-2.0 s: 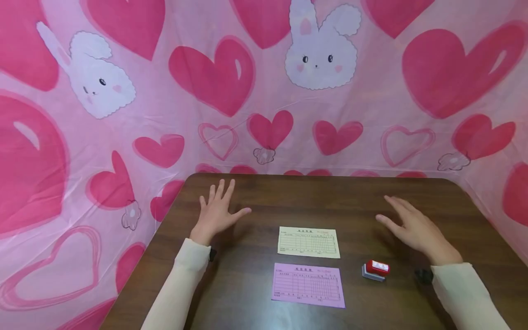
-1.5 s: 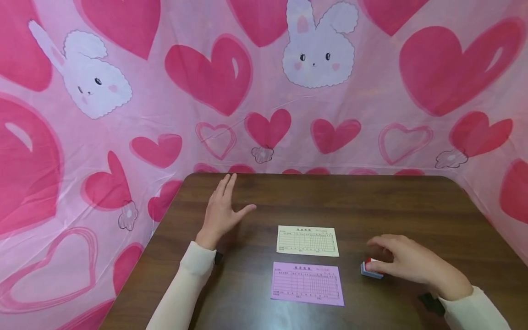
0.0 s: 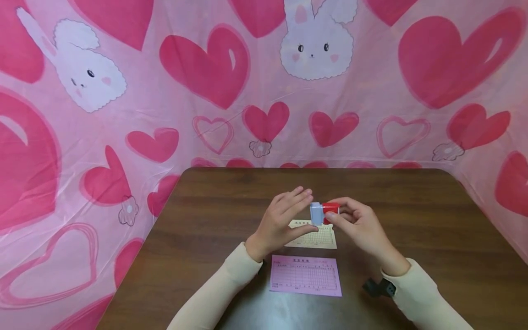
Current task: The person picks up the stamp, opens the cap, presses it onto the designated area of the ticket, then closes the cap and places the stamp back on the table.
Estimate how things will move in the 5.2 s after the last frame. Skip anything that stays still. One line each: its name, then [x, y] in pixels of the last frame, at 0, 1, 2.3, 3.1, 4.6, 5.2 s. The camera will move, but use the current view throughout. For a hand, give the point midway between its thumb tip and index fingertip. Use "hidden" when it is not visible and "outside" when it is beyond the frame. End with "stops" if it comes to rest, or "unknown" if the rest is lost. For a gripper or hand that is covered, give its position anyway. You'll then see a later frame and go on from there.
red and white stamp: [326, 213] [326, 214] [345, 215] [347, 220] [353, 218] [349, 225]
small white stamp cap: [313, 214] [312, 215] [256, 200] [245, 216] [244, 220] [244, 220]
left hand: [316, 218] [315, 218] [257, 204] [246, 222] [251, 219] [291, 274]
right hand: [328, 212] [330, 214] [349, 214] [351, 219] [357, 218] [353, 227]

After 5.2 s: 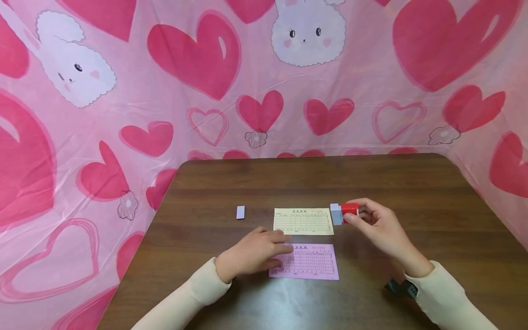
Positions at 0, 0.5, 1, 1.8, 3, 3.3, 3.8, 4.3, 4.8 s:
red and white stamp: [344, 213] [339, 224] [331, 250] [330, 267] [329, 268] [330, 268] [329, 266] [334, 252] [337, 249]
right hand: [347, 214] [339, 226] [326, 256] [322, 275] [323, 277] [323, 277] [324, 277] [330, 261] [331, 257]

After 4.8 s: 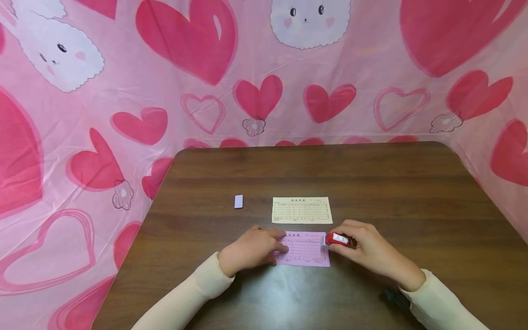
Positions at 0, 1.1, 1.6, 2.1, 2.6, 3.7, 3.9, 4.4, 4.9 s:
red and white stamp: [337, 240] [352, 223] [359, 219] [372, 213] [378, 211] [381, 209] [378, 210] [367, 215] [344, 229]
purple paper ticket: [298, 248] [238, 243] [226, 238] [213, 236] [210, 236] [197, 234] stops
pale yellow paper ticket: [302, 210] [302, 210] [302, 210] [302, 210] [302, 210] [303, 211] [304, 211] [305, 221] [305, 238]
left hand: [281, 260] [229, 249] [222, 240] [209, 236] [205, 235] [288, 217] [288, 217] [288, 226] [287, 244]
right hand: [331, 248] [351, 231] [357, 227] [371, 219] [377, 216] [381, 215] [378, 215] [365, 221] [340, 236]

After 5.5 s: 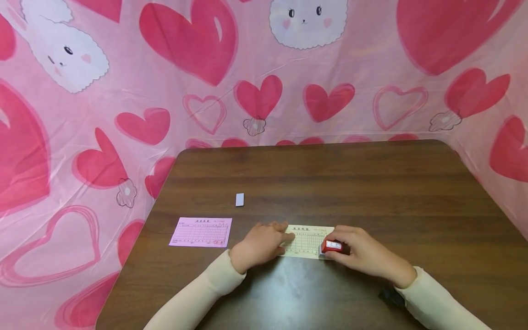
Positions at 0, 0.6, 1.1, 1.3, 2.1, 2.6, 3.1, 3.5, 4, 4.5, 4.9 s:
red and white stamp: [332, 247] [332, 249] [331, 249] [331, 249] [330, 249] [330, 250] [331, 250] [332, 247] [339, 227] [342, 225] [346, 224]
right hand: [326, 254] [325, 256] [325, 258] [325, 258] [327, 260] [326, 261] [327, 260] [326, 257] [335, 235] [338, 233] [341, 232]

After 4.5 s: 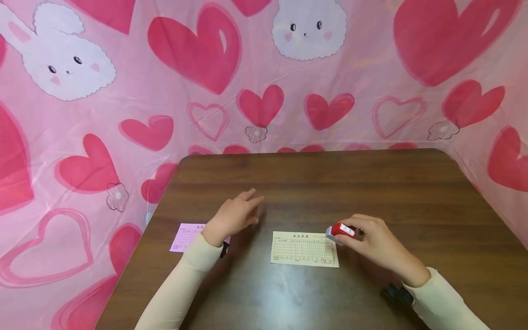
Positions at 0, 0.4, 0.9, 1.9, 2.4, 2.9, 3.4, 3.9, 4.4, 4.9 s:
red and white stamp: [341, 232] [345, 231] [347, 228] [353, 217] [347, 203] [338, 200] [334, 201] [332, 203] stops
small white stamp cap: [240, 205] [240, 205] [242, 207] [244, 209] [268, 197] [291, 196] [307, 200] [314, 206] stops
left hand: [260, 212] [247, 208] [247, 209] [246, 214] [272, 205] [294, 201] [309, 206] [315, 211] stops
right hand: [337, 240] [340, 239] [345, 234] [351, 220] [346, 202] [340, 199] [336, 200] [334, 203] [331, 204] [330, 206]

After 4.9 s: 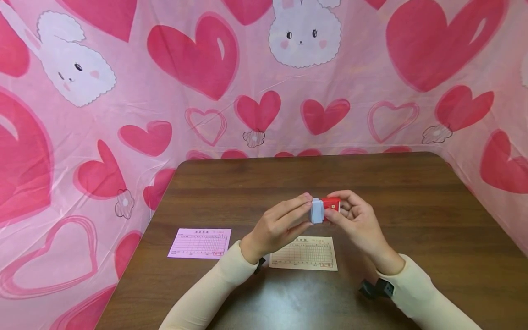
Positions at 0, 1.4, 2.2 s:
red and white stamp: [327, 208] [326, 210] [355, 211]
small white stamp cap: [314, 211] [313, 214] [345, 215]
left hand: [314, 216] [314, 220] [267, 198]
right hand: [327, 208] [325, 210] [356, 212]

